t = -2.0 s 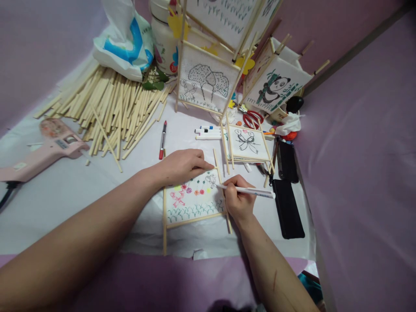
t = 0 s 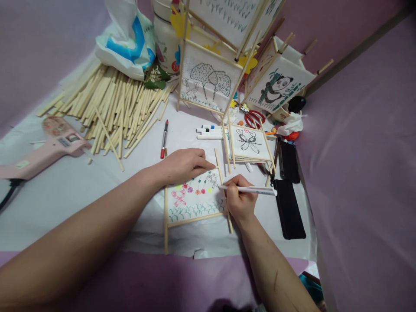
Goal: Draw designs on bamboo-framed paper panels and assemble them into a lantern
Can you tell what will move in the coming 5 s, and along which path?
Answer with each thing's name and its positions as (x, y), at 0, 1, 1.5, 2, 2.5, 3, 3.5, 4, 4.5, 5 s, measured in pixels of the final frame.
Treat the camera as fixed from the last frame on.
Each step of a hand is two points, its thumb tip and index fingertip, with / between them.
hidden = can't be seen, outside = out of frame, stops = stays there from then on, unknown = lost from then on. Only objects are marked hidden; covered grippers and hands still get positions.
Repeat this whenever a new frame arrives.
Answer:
flower-pattern bamboo-framed panel: (193, 198) (195, 197) (196, 201) (199, 203) (194, 223) (239, 188) (225, 169) (223, 149) (220, 151) (217, 149)
white marker pen: (248, 189) (251, 194) (243, 195) (237, 210) (239, 235) (271, 200) (256, 192) (249, 184) (247, 186) (245, 189)
left hand: (207, 169)/(215, 170) (207, 168)/(214, 169) (204, 152)/(210, 147) (172, 194)/(166, 178) (150, 221)/(154, 194) (185, 191)/(164, 145) (188, 182)/(189, 166) (188, 160)/(189, 149) (187, 161)/(185, 152) (186, 161)/(183, 152)
right hand: (232, 184)/(227, 191) (236, 178)/(229, 175) (238, 177)/(229, 178) (236, 201)/(231, 198) (228, 232)/(236, 225) (262, 193)/(269, 189) (247, 186)/(253, 182) (247, 176)/(248, 175) (242, 178)/(242, 175) (240, 177)/(242, 177)

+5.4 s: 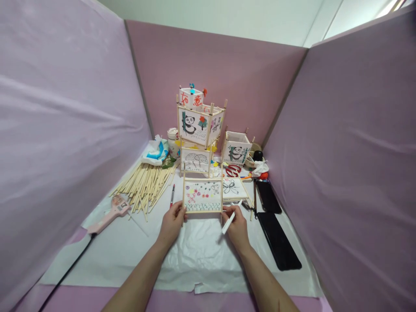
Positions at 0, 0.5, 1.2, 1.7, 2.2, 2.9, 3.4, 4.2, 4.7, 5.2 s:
flower-pattern bamboo-framed panel: (203, 196) (201, 198) (199, 201) (198, 201) (197, 201) (187, 196) (188, 203) (190, 202) (189, 210) hidden
white marker pen: (229, 221) (229, 222) (230, 223) (229, 224) (230, 224) (232, 224) (252, 188) (257, 184) (229, 187) (203, 202)
butterfly bamboo-framed panel: (232, 188) (232, 188) (232, 188) (232, 188) (232, 188) (232, 188) (229, 188) (234, 186) (201, 189) (185, 201)
left hand: (186, 207)/(186, 204) (185, 205)/(184, 203) (183, 205)/(182, 204) (181, 205)/(182, 205) (181, 205)/(182, 206) (173, 202)/(173, 201) (174, 204)/(173, 203) (175, 203)/(175, 203) (174, 202)/(173, 202) (174, 202)/(169, 200)

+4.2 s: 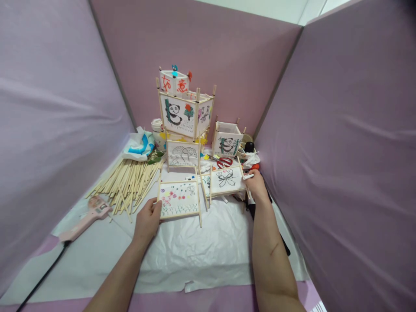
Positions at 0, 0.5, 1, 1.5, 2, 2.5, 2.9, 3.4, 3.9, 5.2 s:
flower-pattern bamboo-framed panel: (178, 199) (178, 208) hidden hidden hidden hidden hidden hidden hidden hidden
white marker pen: (248, 177) (219, 182) (193, 198) (234, 182) (262, 175) (223, 189) (197, 197) (208, 190) (206, 193) (223, 188)
butterfly bamboo-framed panel: (226, 179) (189, 185) (174, 198) (174, 200) (173, 199) hidden hidden hidden hidden hidden
panda bamboo-framed panel: hidden hidden (219, 185) (217, 184) (239, 178) (204, 190) (178, 199) (179, 201) (183, 208) (179, 209)
left hand: (161, 201)/(162, 201) (160, 201)/(160, 200) (161, 201)/(155, 198) (160, 202)/(155, 198) (159, 201)/(153, 196) (160, 201)/(159, 198) (165, 204)/(161, 196) (165, 207)/(162, 197) (169, 214)/(168, 199) (165, 214)/(169, 199)
right hand: (244, 178)/(247, 175) (212, 184)/(217, 178) (199, 195)/(195, 190) (237, 184)/(235, 180) (255, 176)/(258, 175) unknown

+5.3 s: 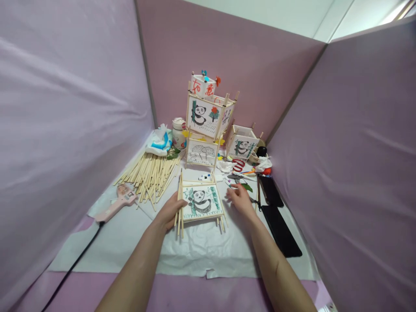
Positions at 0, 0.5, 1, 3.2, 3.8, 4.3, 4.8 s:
panda bamboo-framed panel: (202, 202) (214, 198) (214, 197) (220, 204) (213, 196) (211, 197) (210, 198)
left hand: (190, 205)/(191, 192) (199, 199)/(196, 187) (199, 199)/(197, 188) (189, 190)/(191, 189) (185, 192)/(194, 187) (195, 198)/(195, 195) (194, 198)/(196, 196)
right hand: (229, 188)/(230, 186) (227, 199)/(226, 192) (221, 201)/(225, 187) (240, 199)/(239, 195) (232, 192)/(234, 187) (226, 195)/(227, 187) (218, 161)/(221, 163)

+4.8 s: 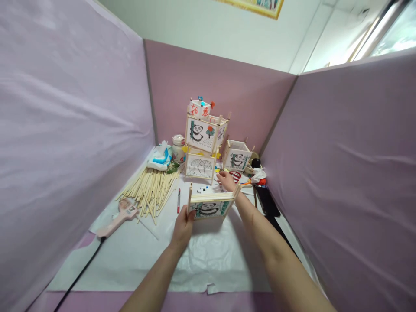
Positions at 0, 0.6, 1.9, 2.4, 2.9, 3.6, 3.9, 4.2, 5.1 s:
panda bamboo-framed panel: (209, 208) (209, 207) (215, 195) hidden hidden hidden hidden hidden hidden
tree-sketch bamboo-framed panel: (200, 167) (227, 166) (216, 214) (213, 211) (217, 215) (214, 212) (214, 211) (213, 209) (215, 213)
right hand: (216, 173)/(219, 175) (235, 177)/(235, 181) (234, 216)/(234, 221) (227, 210)/(227, 211) (227, 210)/(226, 202) (223, 212)/(224, 198) (223, 210)/(223, 195) (223, 211)/(224, 198) (229, 224)/(227, 209)

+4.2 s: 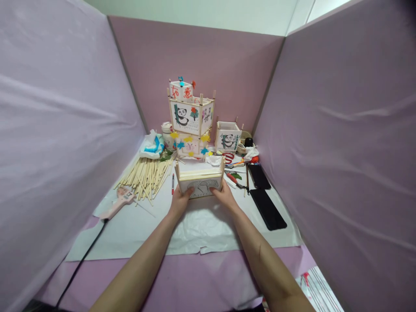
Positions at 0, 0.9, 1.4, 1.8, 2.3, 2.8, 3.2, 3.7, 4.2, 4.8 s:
tree-sketch bamboo-framed panel: (200, 187) (202, 188) (209, 199) (206, 196) (202, 191) (203, 188) (201, 190) stops
left hand: (194, 187)/(190, 182) (192, 200)/(187, 191) (195, 209)/(190, 211) (193, 209)/(189, 207) (191, 198)/(187, 190) (190, 195)/(187, 188) stops
right hand: (211, 189)/(212, 177) (217, 199)/(215, 187) (228, 211)/(227, 211) (224, 212)/(224, 208) (215, 207)/(214, 188) (215, 205)/(213, 187) (214, 205)/(214, 185) (213, 205)/(214, 185) (213, 205)/(215, 188) (213, 205)/(215, 189)

